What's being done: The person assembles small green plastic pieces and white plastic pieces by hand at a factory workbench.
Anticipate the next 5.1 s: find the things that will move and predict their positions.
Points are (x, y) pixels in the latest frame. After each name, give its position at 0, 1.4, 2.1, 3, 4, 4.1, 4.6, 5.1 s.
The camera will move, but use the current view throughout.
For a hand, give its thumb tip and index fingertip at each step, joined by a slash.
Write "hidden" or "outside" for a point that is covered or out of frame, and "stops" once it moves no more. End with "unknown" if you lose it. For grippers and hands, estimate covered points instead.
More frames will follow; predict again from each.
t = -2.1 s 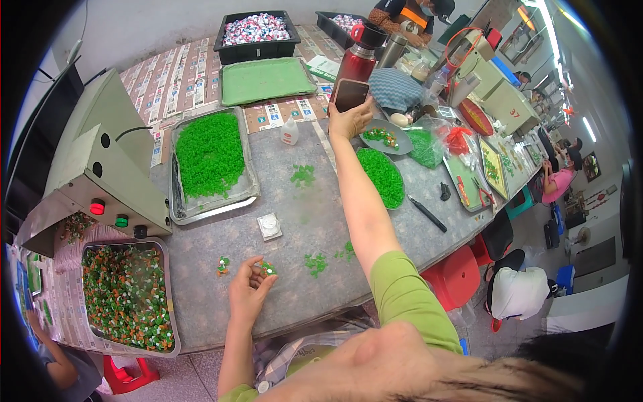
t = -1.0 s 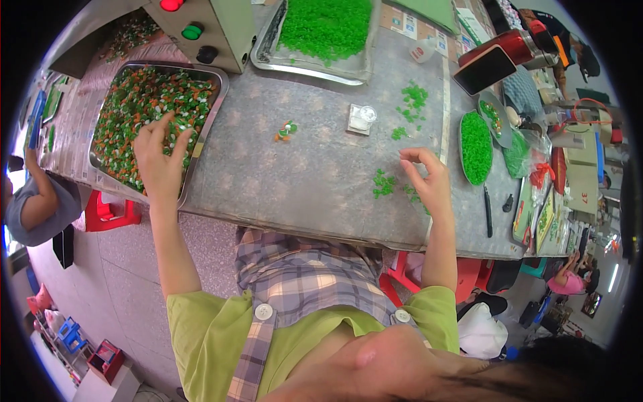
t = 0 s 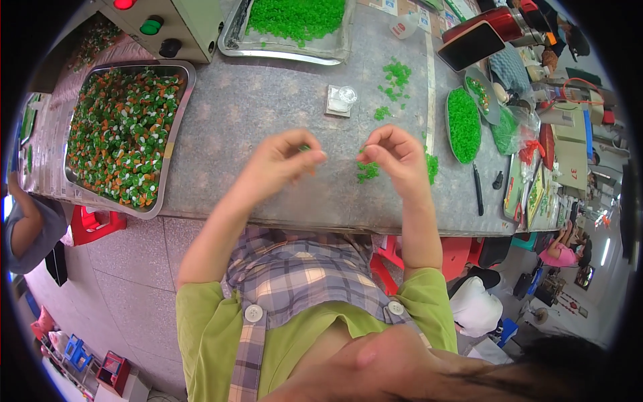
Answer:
green, orange and white plastic toy: (304, 150) (305, 143) (303, 133) (322, 152) (328, 158) (328, 158) (331, 161) (337, 163)
tiny green plastic piece: (362, 152) (356, 97) (363, 98) (333, 152) (334, 152) (335, 152) (339, 155) hidden
left hand: (324, 155)/(318, 157) (304, 144)/(311, 133) (302, 138)/(309, 121) (331, 167)/(325, 135) (334, 172)/(330, 142) (334, 172)/(330, 142) (336, 175)/(333, 144) (338, 178)/(341, 147)
right hand: (367, 149)/(369, 147) (361, 97)/(367, 98) (368, 99)/(373, 100) (337, 151)/(339, 148) (338, 157)/(344, 158) (338, 157)/(345, 158) (342, 158)/(349, 160) (353, 157)/(356, 158)

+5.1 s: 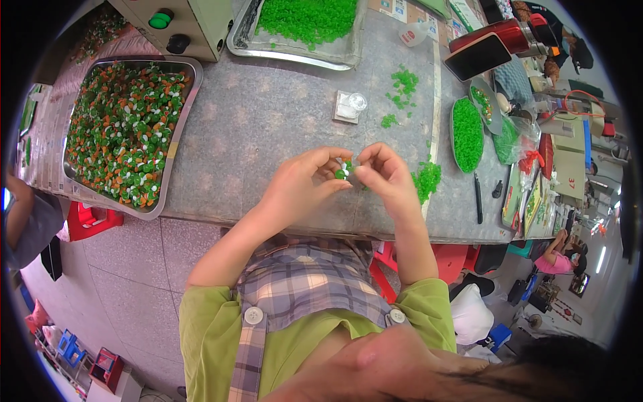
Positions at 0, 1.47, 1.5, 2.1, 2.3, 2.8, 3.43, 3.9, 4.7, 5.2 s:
green, orange and white plastic toy: (344, 170) hidden hidden (319, 143) (317, 142) (325, 148) (330, 153) (330, 152) hidden hidden
tiny green plastic piece: hidden (354, 159) (354, 159) (367, 107) (366, 107) (337, 154) (337, 154) (338, 154) hidden hidden
left hand: (344, 184)/(348, 154) (343, 163)/(347, 155) (342, 163)/(345, 155) (318, 142)/(323, 125) (316, 140)/(320, 122) (332, 164)/(331, 126) (334, 170)/(335, 129) (333, 170)/(335, 130) (127, 48)/(122, 38) outside
right hand: (360, 165)/(363, 166) (362, 161)/(363, 157) (360, 162)/(362, 158) (372, 108)/(375, 110) (372, 106)/(375, 110) (346, 154)/(349, 148) (341, 156)/(344, 152) (342, 155)/(344, 152) (371, 158)/(371, 156) (368, 160)/(369, 159)

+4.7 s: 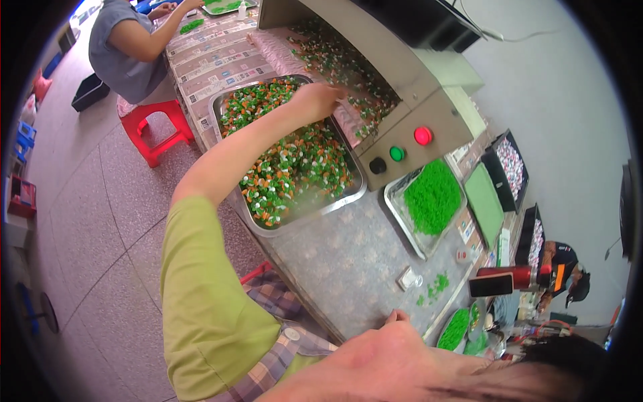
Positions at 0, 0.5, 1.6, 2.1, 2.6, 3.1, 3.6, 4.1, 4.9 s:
handful of green, orange and white plastic toys: hidden hidden (368, 220) (377, 265) stops
green, orange and white plastic toy: hidden hidden hidden hidden hidden (362, 234) hidden hidden (390, 289)
tiny green plastic piece: hidden hidden hidden hidden hidden hidden (401, 307) (398, 303) (417, 282)
left hand: (338, 108)/(340, 96) (380, 117)/(381, 107) (376, 203)/(377, 204) (364, 278)/(388, 266) (367, 245)/(380, 225) (361, 239)/(365, 226) (391, 297)/(396, 291) (392, 304)/(396, 297) (388, 296)/(397, 279)
right hand: (392, 313)/(392, 312) (390, 313)/(391, 313) (396, 314)/(397, 315) (402, 321)/(404, 319) (393, 325)/(397, 324) (402, 319)/(405, 318) (407, 308)/(408, 303) (399, 306)/(400, 304) (419, 285)/(420, 287)

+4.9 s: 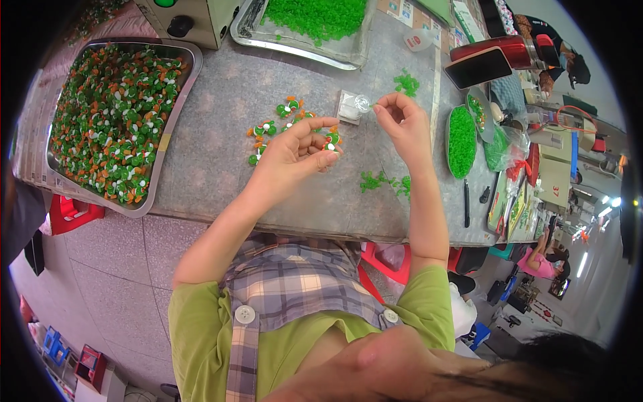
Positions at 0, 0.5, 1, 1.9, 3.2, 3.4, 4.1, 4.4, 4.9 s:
green, orange and white plastic toy: (332, 142) (340, 151) (342, 161) (340, 167) (341, 173) (344, 173) (336, 155) stops
tiny green plastic piece: (372, 107) (351, 152) (350, 153) (349, 167) hidden hidden hidden hidden hidden
tiny green plastic piece: hidden hidden hidden hidden hidden hidden hidden (386, 126) (356, 161)
left hand: (333, 155)/(335, 122) (343, 168)/(343, 130) (342, 174)/(345, 132) (348, 184)/(339, 151) (346, 189)/(341, 158) (348, 192)/(344, 161) (331, 158)/(335, 148) (336, 155)/(340, 149) (349, 165)/(349, 156)
right hand: (377, 109)/(380, 109) (356, 156)/(362, 151) (358, 150)/(356, 148) (352, 169)/(356, 165) (351, 177)/(359, 177) (359, 169)/(361, 168) (397, 136)/(397, 131) (390, 131)/(395, 130) (363, 165)/(363, 160)

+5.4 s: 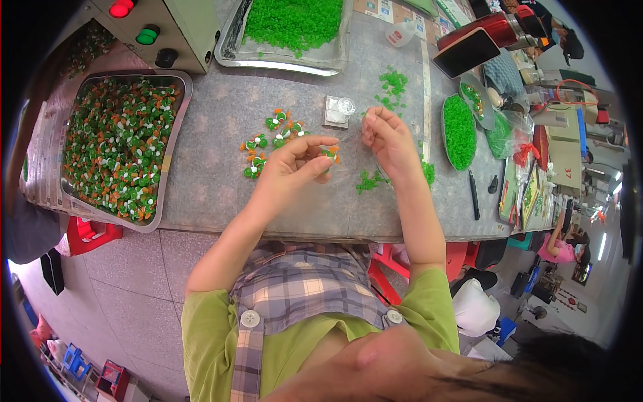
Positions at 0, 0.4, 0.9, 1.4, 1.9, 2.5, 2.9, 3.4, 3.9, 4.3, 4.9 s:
green, orange and white plastic toy: (331, 155) (323, 150) (324, 152) (329, 160) (331, 164) (330, 166) (330, 170) (286, 138) hidden hidden hidden
tiny green plastic piece: (364, 114) (356, 110) (346, 144) (337, 162) hidden hidden hidden hidden hidden hidden hidden
left hand: (330, 161)/(333, 147) (322, 152)/(326, 138) (330, 166)/(327, 128) (340, 178)/(333, 142) (341, 180)/(333, 146) (337, 181)/(333, 147) (337, 186)/(333, 151) (293, 154)/(281, 120) (114, 129)/(99, 119) (211, 129)/(209, 119) (279, 124)/(272, 120)
right hand: (369, 117)/(370, 118) (362, 109)/(362, 112) (355, 143)/(355, 142) (343, 163)/(344, 159) (345, 163)/(346, 162) (344, 167)/(346, 168) (346, 172)/(348, 171) (370, 156)/(370, 152) (365, 172)/(373, 170) (354, 170)/(356, 165) (359, 164)/(362, 155)

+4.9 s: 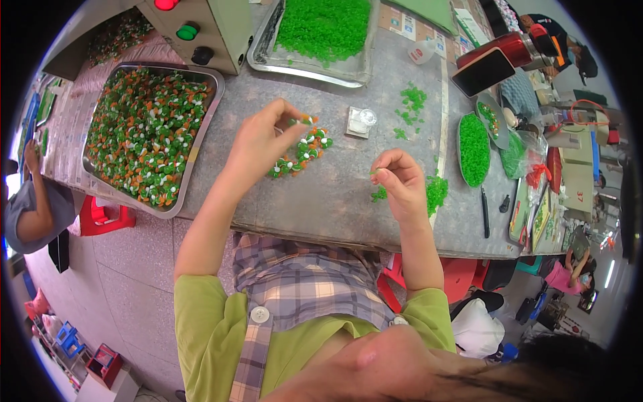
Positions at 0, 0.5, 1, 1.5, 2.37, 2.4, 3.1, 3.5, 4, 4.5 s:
green, orange and white plastic toy: (302, 122) (357, 188) (341, 172) (335, 161) (351, 165) (351, 165) (341, 156) (344, 163) (346, 174) (346, 178)
tiny green plastic piece: (374, 172) (362, 179) (369, 144) (373, 118) (357, 156) (358, 156) (379, 120) (374, 140) (364, 174) (356, 176)
left hand: (303, 130)/(296, 125) (359, 180)/(361, 185) (350, 177)/(351, 165) (336, 160)/(340, 156) (348, 171)/(346, 141) (348, 171)/(348, 142) (340, 164)/(347, 142) (347, 173)/(346, 141) (346, 182)/(359, 159) (356, 196)/(350, 165)
right hand: (375, 172)/(379, 165) (368, 182)/(371, 173) (384, 151)/(385, 150) (377, 119)/(382, 119) (363, 152)/(364, 155) (363, 152)/(364, 155) (383, 118)/(385, 121) (378, 135)/(376, 136) (369, 172)/(367, 168) (361, 177)/(364, 175)

